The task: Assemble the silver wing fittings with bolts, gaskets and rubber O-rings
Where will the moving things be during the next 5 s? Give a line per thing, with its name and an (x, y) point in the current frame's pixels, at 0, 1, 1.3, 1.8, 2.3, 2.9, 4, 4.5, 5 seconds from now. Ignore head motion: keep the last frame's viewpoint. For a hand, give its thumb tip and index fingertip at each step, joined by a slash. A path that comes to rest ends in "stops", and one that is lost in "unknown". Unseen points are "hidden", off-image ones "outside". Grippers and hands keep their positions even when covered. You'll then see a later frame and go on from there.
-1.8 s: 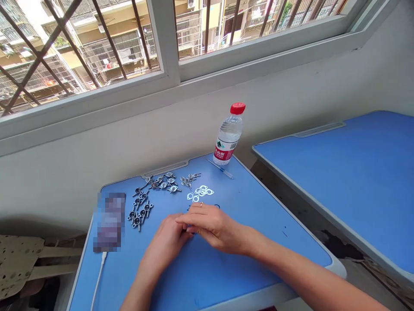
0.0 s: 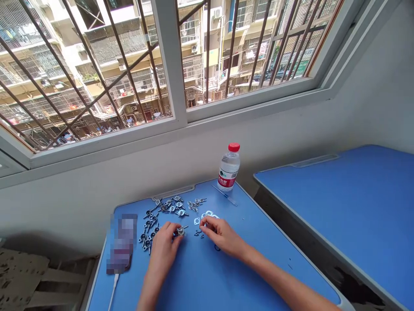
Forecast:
silver wing fitting: (180, 231) (170, 229) (174, 229) (174, 227) (172, 215) stops
silver wing fitting: hidden hidden hidden hidden hidden (147, 235) (184, 246) (197, 256) (198, 257)
small thin screwdriver: (208, 225) (209, 228) (209, 231) (210, 228) (211, 228) (213, 224) (217, 219) (216, 220) (213, 229)
left hand: (179, 236)/(182, 232) (170, 231)/(167, 227) (173, 230)/(175, 231) (171, 229)/(174, 226) (168, 224)/(173, 213) (150, 231)/(151, 233) (176, 249)/(184, 248) (190, 261)/(200, 256) (190, 256)/(196, 255)
right hand: (198, 227)/(202, 233) (201, 228)/(203, 236) (201, 230)/(201, 237) (202, 226)/(202, 232) (203, 227)/(203, 234) (203, 223)/(203, 229) (208, 218)/(209, 223) (208, 219)/(208, 225) (211, 230)/(207, 234)

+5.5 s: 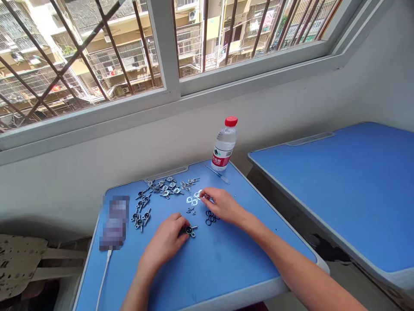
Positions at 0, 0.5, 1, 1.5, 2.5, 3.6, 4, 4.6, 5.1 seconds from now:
left hand: (183, 236)/(191, 232) (175, 231)/(189, 227) (174, 226)/(185, 227) (174, 225)/(184, 225) (174, 233)/(185, 237) (183, 231)/(188, 231) (185, 228)/(186, 226) (182, 222)/(184, 221) (180, 218)/(182, 219)
right hand: (202, 198)/(200, 200) (204, 197)/(202, 202) (203, 192)/(199, 190) (197, 197)/(195, 194) (201, 212)/(199, 215) (204, 204)/(200, 206) (207, 198)/(204, 199) (202, 196)/(197, 190) (202, 196)/(198, 195)

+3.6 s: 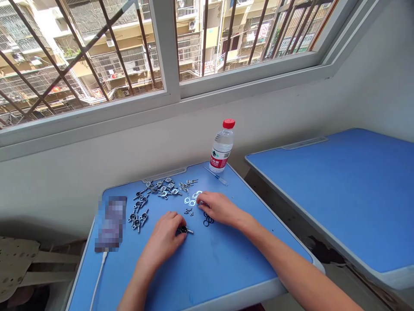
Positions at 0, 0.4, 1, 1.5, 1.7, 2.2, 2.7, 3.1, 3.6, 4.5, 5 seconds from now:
left hand: (181, 232)/(186, 231) (183, 228)/(184, 226) (180, 222)/(182, 221) (178, 218)/(180, 219) (177, 218)/(179, 220) (177, 218)/(179, 220) (176, 218)/(179, 221) (176, 219)/(179, 221) (176, 218)/(179, 220) (170, 215)/(174, 217) (173, 219)/(177, 220)
right hand: (202, 205)/(198, 207) (205, 199)/(202, 200) (200, 197)/(195, 191) (200, 197)/(196, 196) (198, 203)/(195, 204) (196, 212)/(192, 213) (197, 201)/(192, 196) (193, 198)/(191, 195) (202, 191)/(200, 193) (191, 190)/(192, 193) (193, 218)/(193, 223)

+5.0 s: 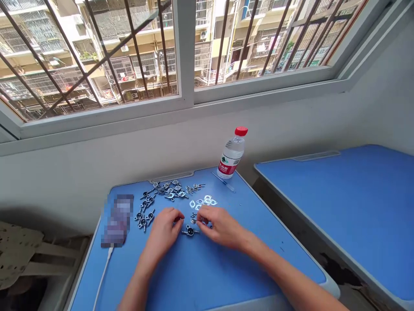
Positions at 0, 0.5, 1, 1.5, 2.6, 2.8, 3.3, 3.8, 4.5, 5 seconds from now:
silver bolt: (197, 219) (192, 224) (192, 224) (191, 230) stops
left hand: (180, 221)/(184, 223) (189, 223)/(192, 224) (191, 223)/(192, 223) (182, 222)/(189, 220) (188, 236)/(194, 233) (188, 235)/(194, 234) (185, 238)/(190, 234) (185, 239)/(189, 233) (184, 230)/(187, 228) (184, 227)/(186, 226)
right hand: (201, 222)/(200, 227) (198, 226)/(196, 230) (197, 227)/(197, 231) (201, 229)/(201, 236) (204, 211)/(205, 217) (210, 208)/(207, 213) (202, 209)/(197, 207) (206, 210)/(204, 209) (208, 213)/(211, 218) (217, 229)/(212, 229)

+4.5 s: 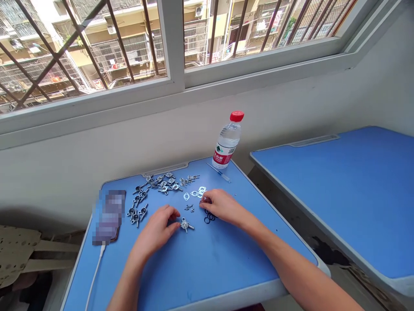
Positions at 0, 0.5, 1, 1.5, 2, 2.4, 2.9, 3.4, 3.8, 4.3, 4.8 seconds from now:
black rubber O-ring: hidden (206, 217) (190, 230) (186, 225) hidden hidden hidden hidden hidden hidden hidden
left hand: (177, 223)/(180, 221) (177, 221)/(180, 219) (178, 221)/(182, 223) (179, 222)/(185, 226) (177, 221)/(184, 222) (180, 222)/(186, 226) (181, 228)/(186, 225) (180, 224)/(184, 226) (179, 217)/(180, 221) (179, 213)/(180, 220) (176, 210)/(178, 218)
right hand: (202, 204)/(205, 209) (211, 220)/(205, 220) (196, 229)/(192, 236) (191, 228)/(189, 233) (191, 214)/(190, 221) (197, 204)/(196, 210) (200, 200)/(199, 205) (204, 194)/(202, 198) (207, 194)/(203, 197) (209, 190)/(204, 191) (194, 195)/(194, 191)

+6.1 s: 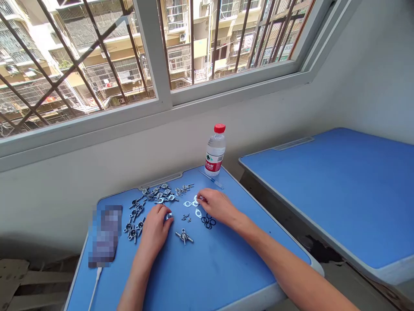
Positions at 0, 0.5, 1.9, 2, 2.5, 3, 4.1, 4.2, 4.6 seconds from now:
silver oval gasket: (169, 215) (170, 217) (184, 218) (184, 218) (183, 219) (186, 225) (186, 246) (185, 245) (186, 235)
left hand: (171, 217)/(173, 214) (167, 220)/(169, 216) (186, 220)/(183, 225) (186, 221)/(183, 225) (185, 222)/(182, 223) (187, 228)/(189, 237) (174, 227)/(184, 228) (176, 229)/(187, 231) (178, 234)/(191, 236)
right hand: (201, 199)/(199, 203) (200, 201)/(198, 205) (188, 220)/(189, 226) (188, 219)/(191, 225) (185, 220)/(189, 225) (187, 223)/(189, 229) (197, 246)/(198, 256) (196, 245)/(198, 254) (192, 237)/(196, 245)

